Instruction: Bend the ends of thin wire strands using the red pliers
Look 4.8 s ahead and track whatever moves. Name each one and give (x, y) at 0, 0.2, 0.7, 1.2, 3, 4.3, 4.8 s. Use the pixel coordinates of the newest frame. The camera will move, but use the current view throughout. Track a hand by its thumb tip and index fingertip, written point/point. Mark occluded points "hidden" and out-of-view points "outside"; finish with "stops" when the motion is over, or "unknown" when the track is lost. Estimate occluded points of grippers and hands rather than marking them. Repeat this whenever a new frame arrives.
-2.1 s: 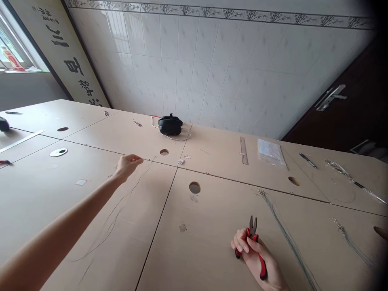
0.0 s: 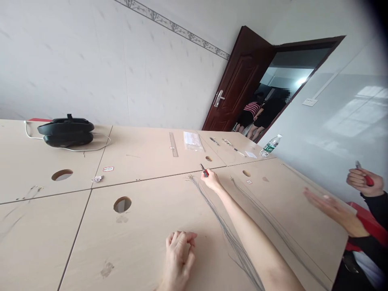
red-handled pliers: (205, 171) (201, 170) (202, 175) (208, 173) hidden (200, 165) (205, 166)
left hand: (190, 247)/(196, 241) (188, 243)/(196, 245) (190, 245)/(197, 246) (189, 245)/(196, 249) (202, 188)/(201, 181) stops

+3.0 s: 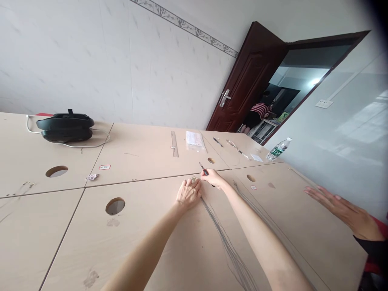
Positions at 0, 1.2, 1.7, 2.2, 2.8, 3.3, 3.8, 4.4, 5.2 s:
red-handled pliers: hidden (201, 167) (206, 168) (212, 169) (210, 169) (202, 172) hidden hidden (243, 169)

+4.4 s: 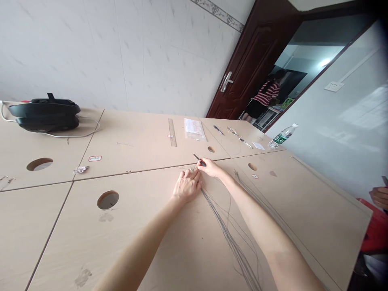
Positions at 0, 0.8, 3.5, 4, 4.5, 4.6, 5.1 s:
red-handled pliers: hidden (246, 159) hidden hidden hidden hidden (177, 254)
thin wire strand: hidden (231, 210) hidden hidden hidden hidden outside
left hand: (201, 182)/(201, 175) (201, 182)/(202, 174) outside unknown

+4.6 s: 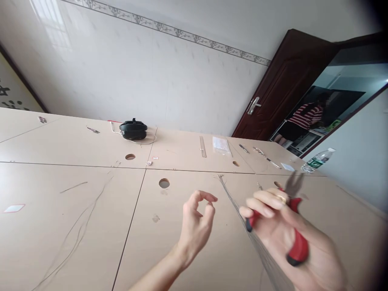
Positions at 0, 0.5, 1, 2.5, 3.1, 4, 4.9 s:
red-handled pliers: (286, 212) (222, 185) (214, 185) (217, 188) (216, 188) (217, 213) (222, 211)
thin wire strand: hidden (217, 226) (210, 223) (211, 222) (205, 220) (211, 213) (211, 213)
left hand: (208, 205)/(215, 205) (193, 171)/(199, 175) (206, 177)/(205, 185) (209, 176)/(209, 185) (204, 173)/(203, 183) (155, 165)/(153, 164) (121, 157)/(118, 157)
right hand: (281, 201)/(283, 199) (216, 181)/(218, 181) (207, 182)/(207, 184) (208, 183)/(208, 192) (208, 185)/(206, 190) (208, 210)/(208, 215) (215, 210)/(216, 215)

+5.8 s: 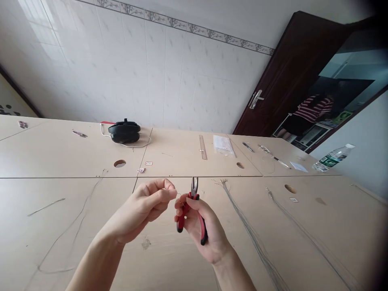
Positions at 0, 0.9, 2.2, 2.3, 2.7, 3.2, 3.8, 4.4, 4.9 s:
red-handled pliers: (193, 204) (192, 210) (214, 204) (215, 205) (214, 204) (215, 206) (216, 204) (216, 205) (220, 204)
thin wire strand: (70, 269) (76, 268) (97, 261) (97, 261) (97, 261) (97, 260) (96, 260) (95, 261) (93, 262)
left hand: (175, 190)/(166, 200) (181, 194)/(174, 203) (190, 205)/(188, 214) (190, 206)/(188, 216) (191, 207)/(189, 217) (189, 208)/(189, 218) (193, 210)/(191, 211) (193, 206)/(192, 217) (195, 209)/(192, 212)
right hand: (188, 199)/(183, 202) (186, 207)/(183, 210) (198, 203)/(199, 207) (198, 204)/(200, 207) (197, 204)/(199, 205) (198, 205)/(199, 208) (200, 202)/(201, 204) (199, 204)/(199, 207) (202, 202)/(203, 204)

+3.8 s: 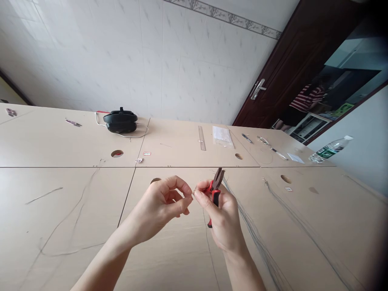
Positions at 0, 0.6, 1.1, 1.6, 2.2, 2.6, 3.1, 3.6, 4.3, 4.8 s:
left hand: (191, 198)/(189, 199) (191, 194)/(190, 204) (193, 197)/(190, 200) (194, 196)/(191, 200) (192, 196)/(189, 205) (194, 197)/(195, 196) (191, 192)/(191, 200) stops

